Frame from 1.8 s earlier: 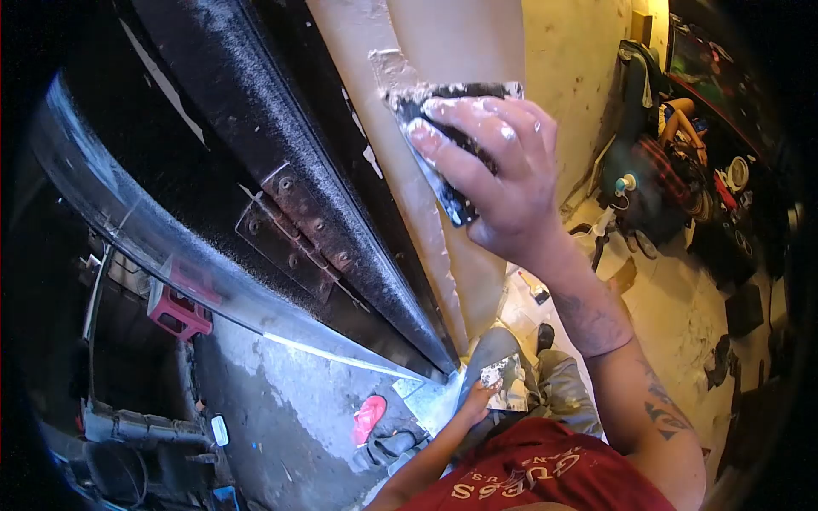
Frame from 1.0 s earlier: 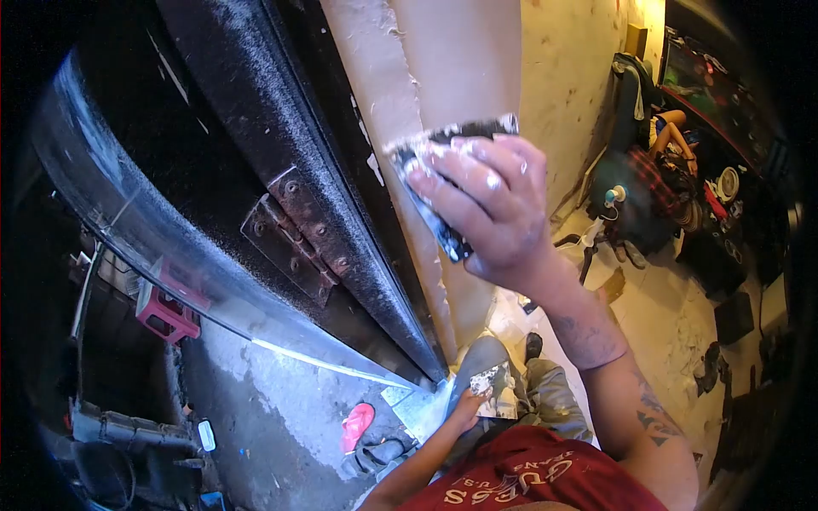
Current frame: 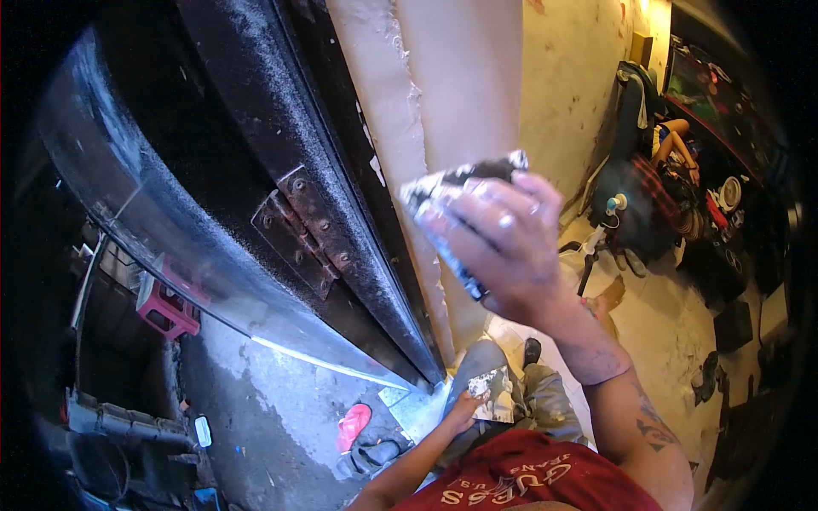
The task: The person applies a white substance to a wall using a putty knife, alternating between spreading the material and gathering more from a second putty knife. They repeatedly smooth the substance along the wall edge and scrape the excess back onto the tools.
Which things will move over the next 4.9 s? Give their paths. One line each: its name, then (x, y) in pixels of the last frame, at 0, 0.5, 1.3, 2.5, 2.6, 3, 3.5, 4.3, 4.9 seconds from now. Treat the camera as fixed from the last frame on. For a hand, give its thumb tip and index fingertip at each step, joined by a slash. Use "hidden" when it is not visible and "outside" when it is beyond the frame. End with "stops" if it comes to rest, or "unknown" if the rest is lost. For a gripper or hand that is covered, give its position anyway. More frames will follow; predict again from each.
dark metal putty scraper: (465, 217) (438, 128) (586, 352) (606, 116) (585, 99) (538, 121) (520, 169) (546, 292) (560, 301)
right hand: (465, 243)/(439, 218) (424, 164)/(393, 120) (589, 360)/(590, 334) (559, 161)/(591, 128) (533, 136)/(561, 103) (470, 152)/(477, 125) (470, 194)/(474, 157) (539, 316)/(543, 291) (565, 306)/(567, 290)

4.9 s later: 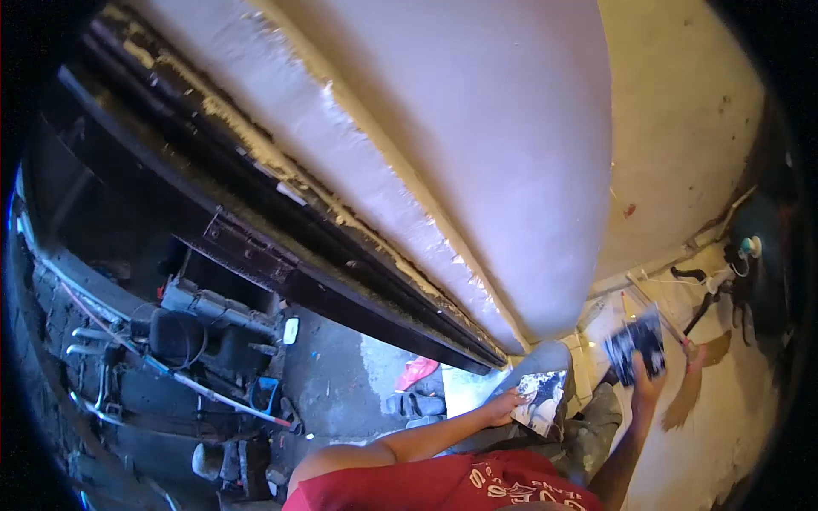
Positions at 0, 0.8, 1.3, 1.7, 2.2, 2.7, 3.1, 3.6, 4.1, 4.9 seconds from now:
dark metal putty scraper: (635, 347) (609, 240) (321, 78) (426, 147) (468, 238) (327, 84) (452, 196) (600, 346) (648, 347) (492, 22)
right hand: (637, 357)/(650, 338) (623, 279)/(591, 199) (372, 81)/(245, 46) (449, 173)/(372, 136) (464, 260)/(430, 231) (343, 109)/(267, 83) (438, 236)/(402, 208) (592, 371)/(612, 328) (653, 365)/(650, 346) (416, 90)/(391, 46)

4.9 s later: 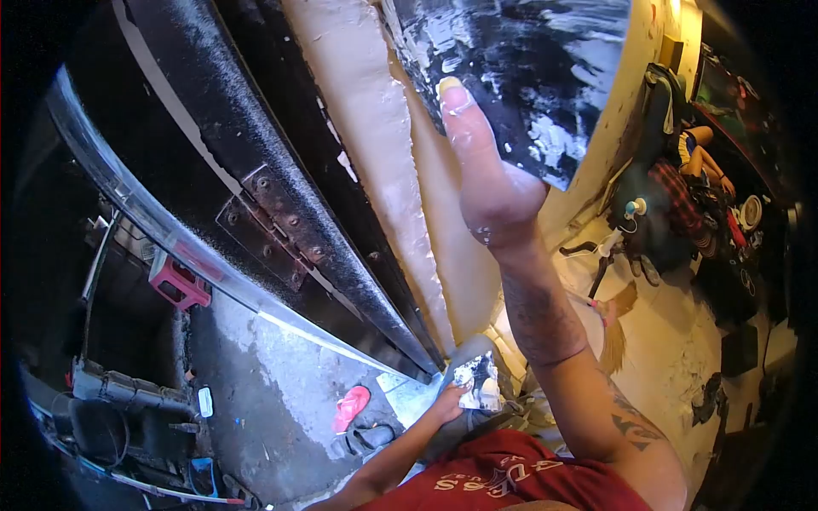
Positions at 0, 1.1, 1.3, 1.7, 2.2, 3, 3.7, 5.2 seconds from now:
dark metal putty scraper: (518, 70) (493, 168) (476, 194) (458, 241) (515, 305) (573, 252) (585, 339) (441, 29)
metal scraper loaded with white putty: (477, 383) (479, 382) (480, 383) (479, 385) (475, 386) (485, 384) (514, 344) (499, 399)
left hand: (471, 385)/(476, 372) (472, 385)/(477, 374) (472, 385)/(477, 375) (472, 384)/(476, 376) (468, 384)/(473, 376) (478, 382)/(484, 376) (501, 353)/(502, 334) (495, 400)/(498, 387)
right hand: (452, 100)/(446, 68) (447, 175)/(446, 132) (436, 205)/(438, 153) (429, 234)/(441, 187) (499, 308)/(504, 277) (568, 256)/(579, 225) (586, 354)/(594, 325) (483, 48)/outside

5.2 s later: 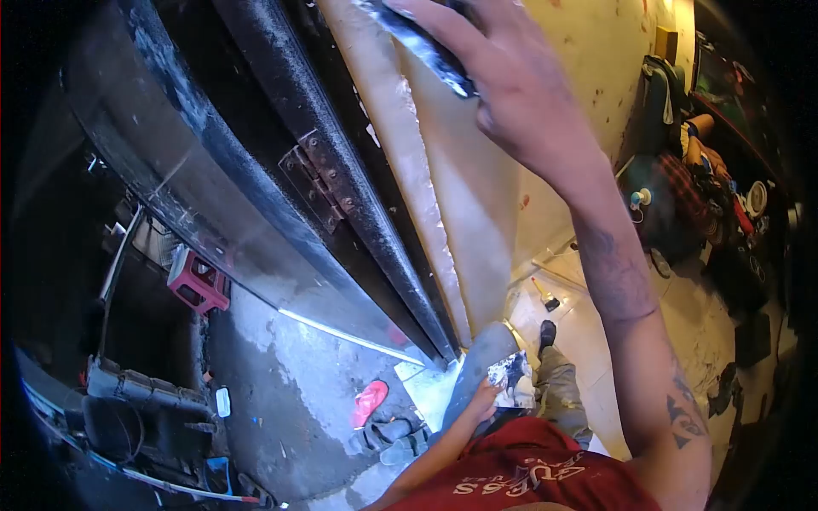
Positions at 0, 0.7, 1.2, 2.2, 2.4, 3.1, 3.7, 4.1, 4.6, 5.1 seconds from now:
dark metal putty scraper: (419, 41) (417, 109) (433, 149) (559, 351) (554, 352) (554, 356) (585, 339) (562, 349) (567, 349) (592, 211)
metal scraper loaded with white putty: (511, 382) (512, 382) (513, 382) (520, 373) (521, 372) (510, 379) (514, 381) (514, 373) (522, 363) (521, 376)
left hand: (507, 383)/(510, 371) (505, 384)/(508, 372) (505, 384)/(509, 372) (509, 374)/(518, 366) (510, 376)/(519, 368) (501, 381)/(511, 374) (503, 383)/(515, 376) (501, 378)/(512, 372) (514, 368)/(524, 362) (514, 379)/(523, 371)
right hand: (448, 50)/outside (421, 126)/(386, 96) (438, 170)/(407, 145) (558, 362)/(558, 358) (554, 364)/(553, 361) (552, 365)/(551, 362) (596, 341)/(592, 328) (562, 361)/(561, 349) (572, 353)/(564, 346) (588, 236)/(591, 216)

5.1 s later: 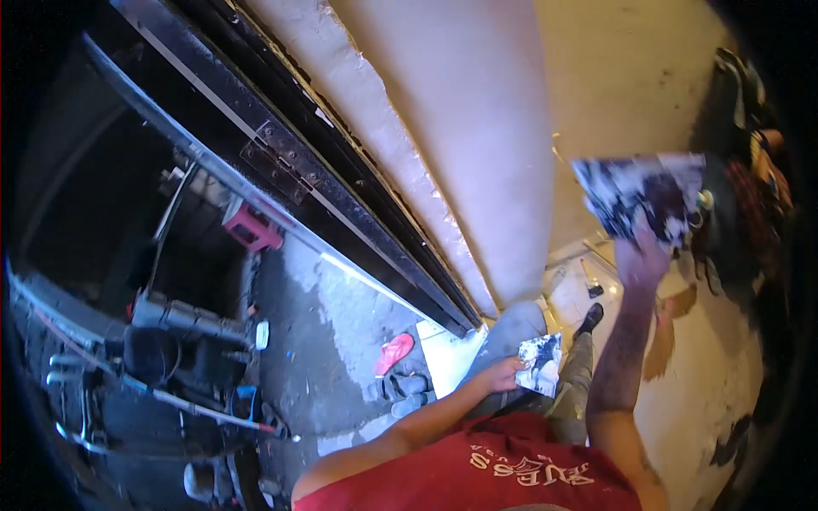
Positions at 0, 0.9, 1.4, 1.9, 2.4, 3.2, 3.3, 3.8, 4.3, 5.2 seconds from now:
dark metal putty scraper: (642, 198) (608, 373) (619, 315) (647, 244) (501, 173) (455, 168) (453, 168) (448, 166) (446, 163) (443, 157)
metal scraper loaded with white putty: (539, 364) (531, 362) (556, 354) (542, 360) (520, 367) (516, 367) stops
left hand: (530, 366)/(543, 359) (521, 361)/(536, 360) (545, 355)/(557, 350) (532, 358)/(546, 358) (509, 363)/(526, 362) (511, 361)/(523, 365) (510, 361)/(523, 365) (506, 362)/(518, 365) (509, 360)/(524, 362) (508, 360)/(526, 363)
right hand: (632, 227)/(640, 204) (607, 375)/(608, 371) (617, 320)/(612, 323) (627, 271)/(634, 260) (475, 168)/(482, 155) (420, 170)/(437, 132) (420, 169)/(435, 133) (415, 163)/(432, 129) unknown

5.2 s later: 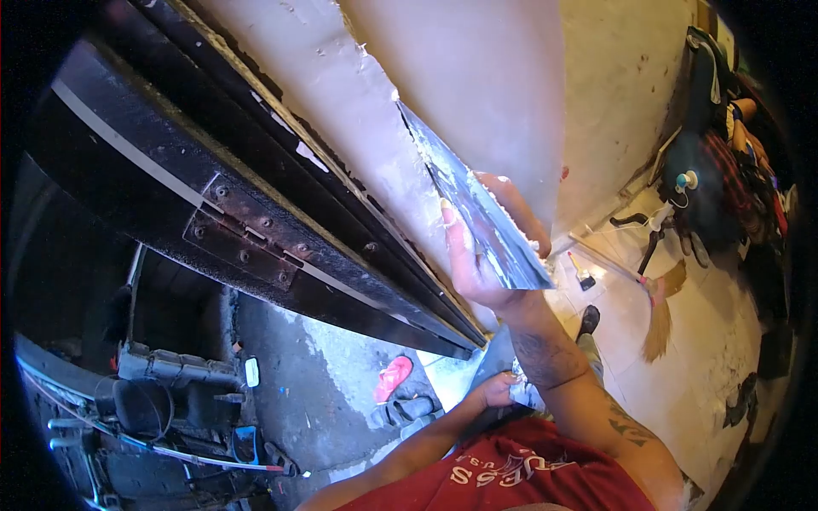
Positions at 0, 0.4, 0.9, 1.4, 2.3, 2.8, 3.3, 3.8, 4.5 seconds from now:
dark metal putty scraper: (478, 215) (481, 221) (483, 218) (485, 203) (476, 181) (474, 170) (483, 144) (453, 157) (493, 135)
right hand: (430, 235)/(456, 169) (439, 235)/(463, 173) (433, 229)/(458, 165) (432, 217)/(453, 156) (418, 214)/(443, 137) (428, 204)/(440, 123) (443, 196)/(456, 111) (452, 178)/(445, 127) (452, 183)/(445, 126)

